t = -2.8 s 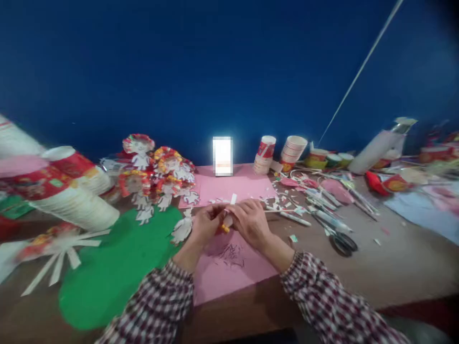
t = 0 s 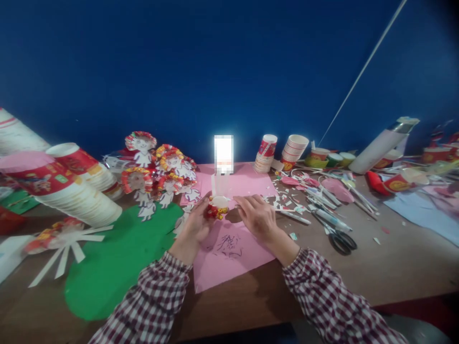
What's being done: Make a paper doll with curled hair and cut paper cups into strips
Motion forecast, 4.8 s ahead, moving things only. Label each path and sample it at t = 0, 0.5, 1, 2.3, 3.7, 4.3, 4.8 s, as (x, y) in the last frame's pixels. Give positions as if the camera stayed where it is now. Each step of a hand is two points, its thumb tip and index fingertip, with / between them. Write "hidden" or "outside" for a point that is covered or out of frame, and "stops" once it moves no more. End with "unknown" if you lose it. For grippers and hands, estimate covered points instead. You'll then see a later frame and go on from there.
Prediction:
paper cup cutout with white strips and red-yellow curls: (218, 204) (225, 207) (221, 217) (233, 238) (234, 241) (229, 246) (231, 245)
left hand: (212, 197)/(212, 192) (219, 201)/(220, 200) (217, 198)/(213, 198) (228, 207)/(226, 205) (229, 209)/(231, 206) (229, 211)/(232, 208) (228, 207)/(231, 212)
right hand: (240, 206)/(233, 198) (235, 211)/(230, 205) (234, 219)/(228, 219) (238, 207)/(230, 202) (236, 209)/(229, 201) (234, 212)/(227, 208) (235, 211)/(229, 209)

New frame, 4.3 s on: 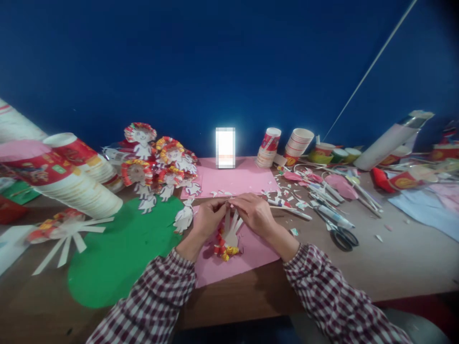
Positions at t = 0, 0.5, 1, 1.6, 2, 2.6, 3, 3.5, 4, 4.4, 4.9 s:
left hand: (230, 205)/(233, 203) (228, 201)/(232, 207) (228, 203)/(230, 206) (230, 204)/(232, 205) (231, 206)/(233, 204) (230, 207)/(230, 209) (230, 207)/(230, 209) (230, 203)/(231, 207) (230, 204)/(231, 203) (231, 204)/(231, 201) (230, 202)/(226, 194)

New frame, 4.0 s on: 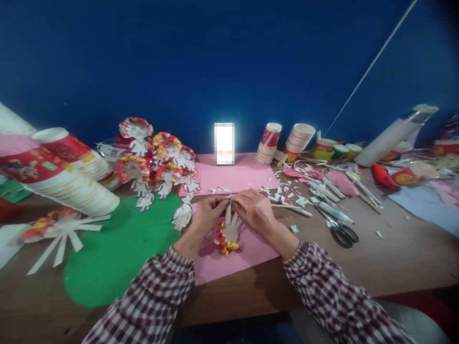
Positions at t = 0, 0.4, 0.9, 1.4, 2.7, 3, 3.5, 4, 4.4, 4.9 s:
left hand: (230, 201)/(230, 200) (231, 201)/(230, 199) (229, 199)/(225, 191) (230, 199)/(226, 194) (231, 203)/(220, 185) (231, 203)/(220, 185) (231, 206)/(232, 200) (229, 207)/(232, 207) (227, 207)/(230, 209) (230, 199)/(225, 213)

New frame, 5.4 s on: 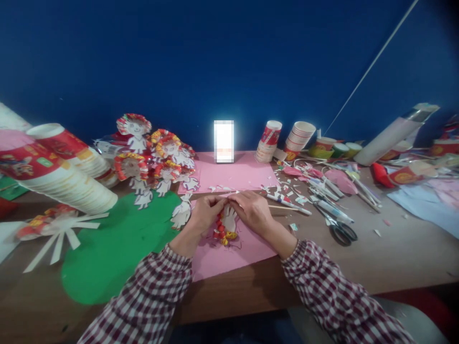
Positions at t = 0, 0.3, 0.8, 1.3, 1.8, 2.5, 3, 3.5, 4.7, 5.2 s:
left hand: (231, 200)/(230, 204) (232, 202)/(232, 201) (231, 203)/(232, 201) (231, 207)/(232, 201) (229, 201)/(230, 205) (229, 199)/(229, 205) (230, 201)/(230, 201) (231, 202)/(227, 194) (229, 203)/(230, 205) (229, 199)/(223, 211)

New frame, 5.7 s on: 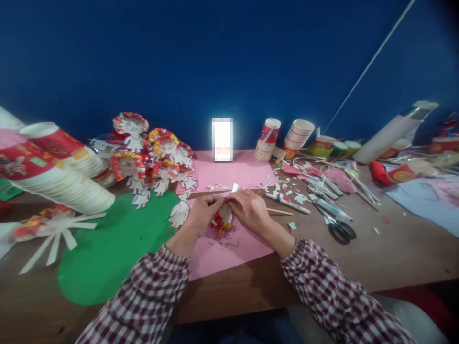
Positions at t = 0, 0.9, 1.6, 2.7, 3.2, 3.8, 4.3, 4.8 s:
left hand: (229, 199)/(227, 204) (229, 202)/(231, 197) (226, 207)/(229, 200) (228, 201)/(229, 200) (229, 201)/(228, 194) stops

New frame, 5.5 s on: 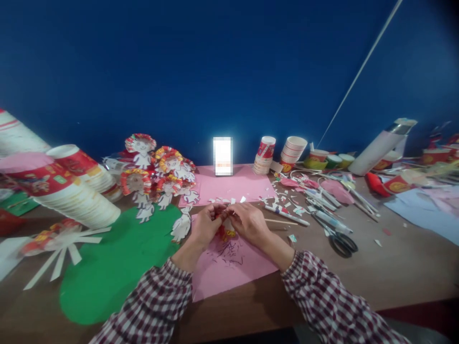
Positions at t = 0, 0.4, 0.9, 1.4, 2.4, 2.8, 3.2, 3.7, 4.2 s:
paper cup cutout with white strips and red-yellow curls: (227, 226) (227, 225) (227, 226) (228, 225) (227, 225) (228, 224) (227, 223) (224, 213) (229, 214)
left hand: (231, 213)/(227, 208) (230, 213)/(226, 208) (230, 212)/(226, 209) (230, 213)/(227, 209) (228, 212)/(226, 208) (229, 214)/(226, 208) (227, 211)/(225, 207) (221, 204)/(217, 201) (227, 209)/(224, 204)
right hand: (231, 215)/(227, 213) (230, 214)/(227, 213) (230, 214)/(227, 213) (231, 215)/(227, 213) (230, 213)/(227, 212) (230, 214)/(227, 212) (229, 213)/(228, 210) (237, 206)/(232, 204) (234, 207)/(232, 205)

